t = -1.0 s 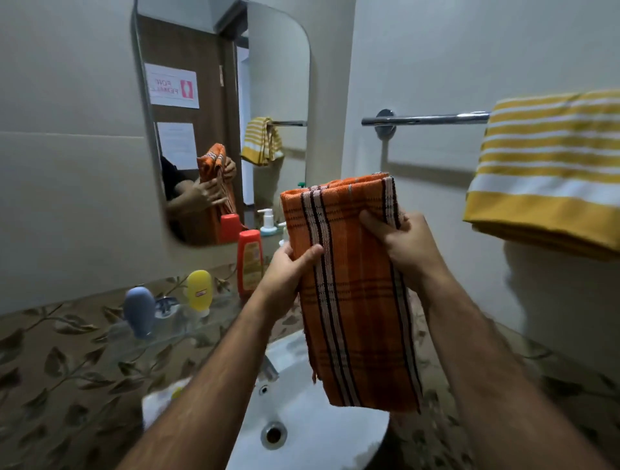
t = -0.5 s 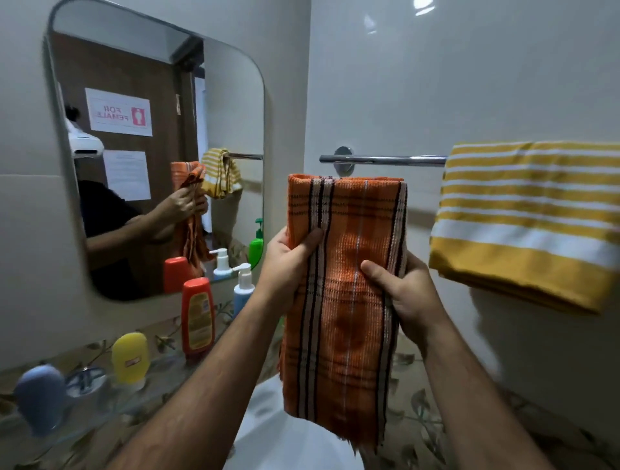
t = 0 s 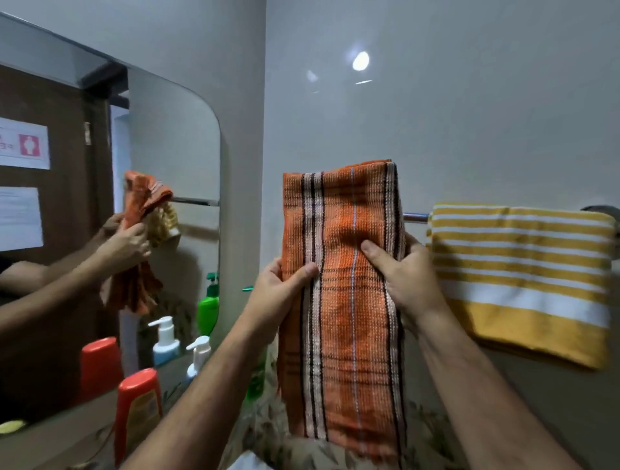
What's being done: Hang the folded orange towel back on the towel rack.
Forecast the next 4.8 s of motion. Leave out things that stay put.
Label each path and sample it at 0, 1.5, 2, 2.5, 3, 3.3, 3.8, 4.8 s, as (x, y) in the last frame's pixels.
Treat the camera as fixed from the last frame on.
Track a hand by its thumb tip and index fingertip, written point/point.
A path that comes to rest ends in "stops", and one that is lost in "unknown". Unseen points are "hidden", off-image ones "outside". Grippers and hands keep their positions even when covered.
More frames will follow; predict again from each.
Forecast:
orange plaid towel: (344, 305) (361, 238) (354, 247) (353, 251) (345, 253) (345, 253) (346, 252) (349, 246)
left hand: (315, 268)/(311, 260) (358, 179)/(349, 180) (346, 186)/(342, 206) (349, 192)/(344, 209) (336, 221)/(310, 224) (332, 229)/(322, 233) (333, 225)/(329, 221) (328, 274)/(303, 241)
right hand: (356, 241)/(365, 233) (358, 187)/(371, 198) (350, 188)/(354, 201) (353, 194)/(359, 209) (354, 238)/(381, 209) (350, 242)/(384, 240) (342, 239)/(380, 231) (364, 274)/(394, 237)

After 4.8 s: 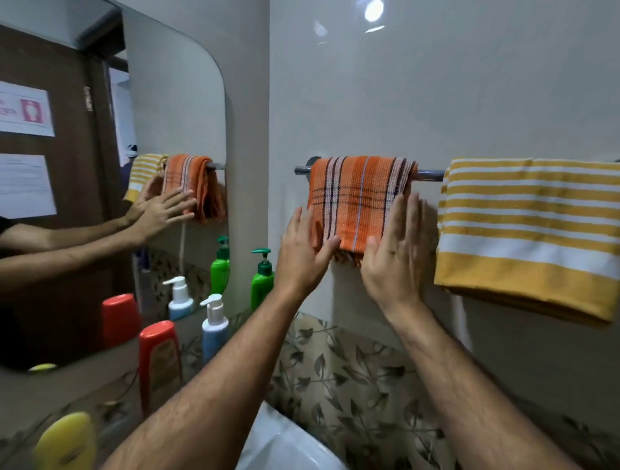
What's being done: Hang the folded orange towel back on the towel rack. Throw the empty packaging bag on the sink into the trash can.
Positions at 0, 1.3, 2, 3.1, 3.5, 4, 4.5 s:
left hand: (336, 234)/(311, 202) outside outside outside outside unknown
right hand: (373, 234)/(405, 196) outside outside outside outside outside outside

